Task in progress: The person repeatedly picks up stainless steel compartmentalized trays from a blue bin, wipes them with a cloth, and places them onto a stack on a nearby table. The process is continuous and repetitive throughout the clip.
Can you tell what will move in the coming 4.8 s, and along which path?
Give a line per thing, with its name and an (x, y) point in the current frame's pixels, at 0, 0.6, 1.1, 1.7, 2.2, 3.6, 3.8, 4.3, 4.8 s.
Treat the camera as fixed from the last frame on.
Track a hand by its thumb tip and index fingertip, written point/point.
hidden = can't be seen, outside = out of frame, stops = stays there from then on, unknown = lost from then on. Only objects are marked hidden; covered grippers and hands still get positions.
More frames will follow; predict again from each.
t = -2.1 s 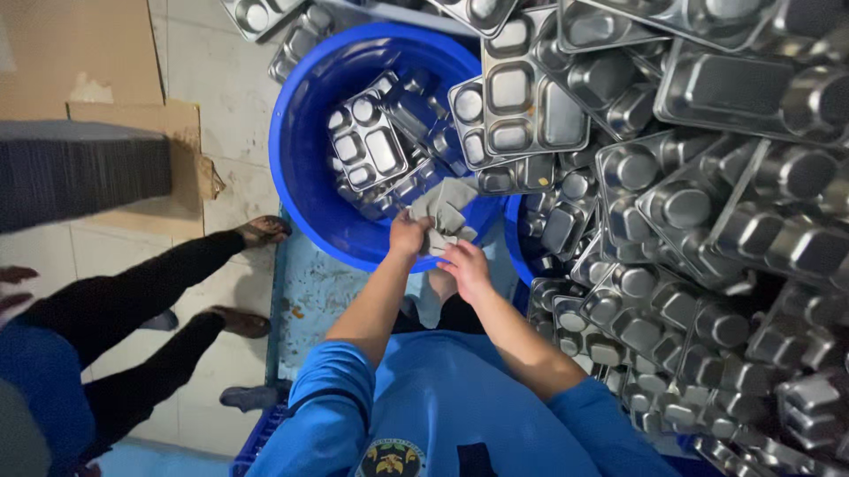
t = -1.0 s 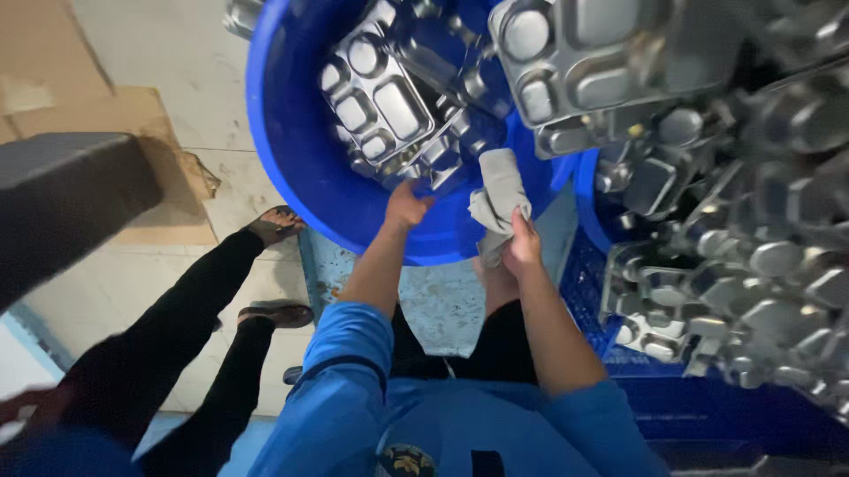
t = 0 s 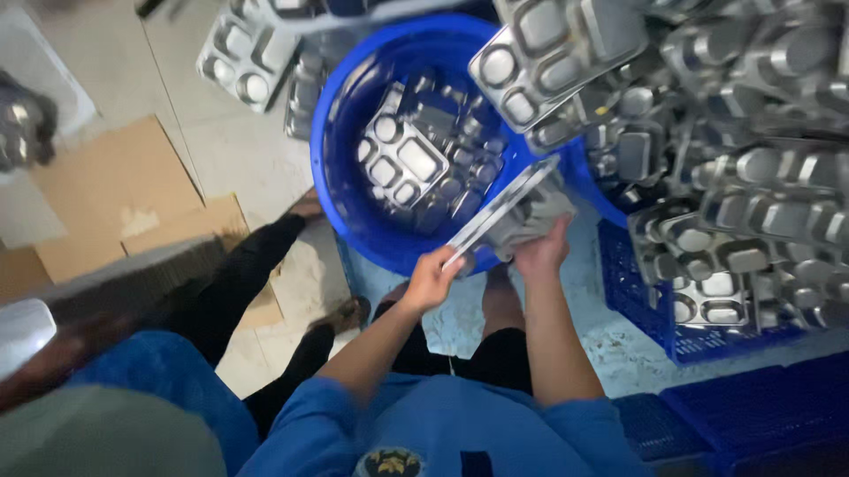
grey wiping cloth: (533, 219) (547, 280) (606, 360) (556, 335) (642, 342) hidden (583, 356) (737, 346) (821, 362)
stainless steel compartment tray: (501, 212) (533, 272) (596, 345) (588, 243) (659, 285) (730, 266) (785, 230) (768, 232) (722, 280)
left hand: (459, 265)/(457, 267) (522, 339)/(510, 256) (520, 330)/(558, 280) (551, 366)/(572, 251) (575, 358)/(602, 292) outside/(760, 367) (815, 475)/(834, 336) (785, 450)/(829, 411) (588, 347)/(614, 287)
right hand: (562, 215)/(543, 203) (555, 311)/(571, 269) (549, 401)/(591, 366) (535, 349)/(545, 319) (606, 359)/(652, 324) (776, 227)/(744, 202) (675, 283)/(627, 270) (765, 315)/(750, 284) outside

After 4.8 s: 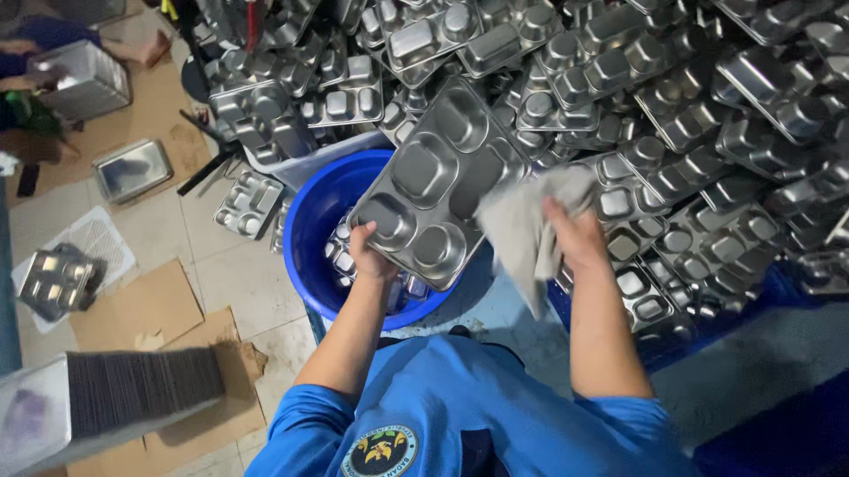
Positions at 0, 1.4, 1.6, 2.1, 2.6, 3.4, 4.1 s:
grey wiping cloth: (528, 225) (331, 193) (331, 244) (302, 284) (376, 342) (419, 313) (452, 331)
stainless steel compartment tray: (438, 183) (270, 226) (279, 243) (298, 244) (364, 285) (375, 324) (390, 250)
left hand: (371, 223)/(388, 198) (260, 251)/(265, 214) (274, 256)/(283, 222) (262, 258)/(291, 227) (273, 307)/(313, 261) (342, 356)/(352, 300) (300, 258)/(335, 252)
right hand: (531, 206)/(550, 183) (308, 209)/(325, 187) (318, 212)/(320, 207) (314, 309)/(306, 286) (404, 327)/(395, 305) (399, 325)/(405, 301) (443, 312)/(446, 298)

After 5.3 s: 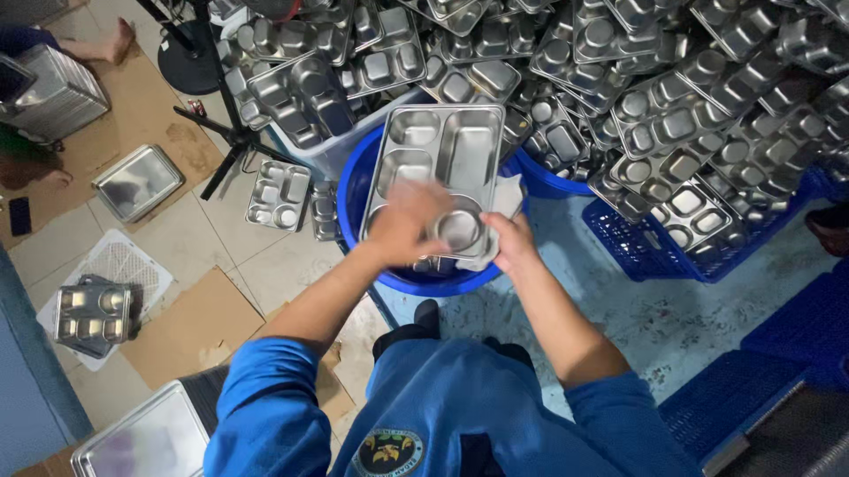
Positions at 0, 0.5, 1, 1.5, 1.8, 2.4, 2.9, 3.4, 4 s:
grey wiping cloth: (501, 209) (544, 225) outside outside outside (701, 460) (541, 236) (470, 133) (578, 93)
stainless steel compartment tray: (435, 179) (471, 210) (794, 417) outside outside outside hidden hidden hidden
left hand: (442, 238)/(431, 196) (414, 182)/(431, 184) (714, 327)/(722, 339) outside outside (719, 413)/(672, 405) (485, 235)/(459, 256) (404, 167)/(394, 204) (534, 48)/(530, 97)
right hand: (486, 216)/(482, 201) (549, 239)/(559, 211) outside outside outside (746, 457)/(717, 455) (561, 215)/(550, 232) (490, 100)/(488, 115) (587, 44)/(566, 78)

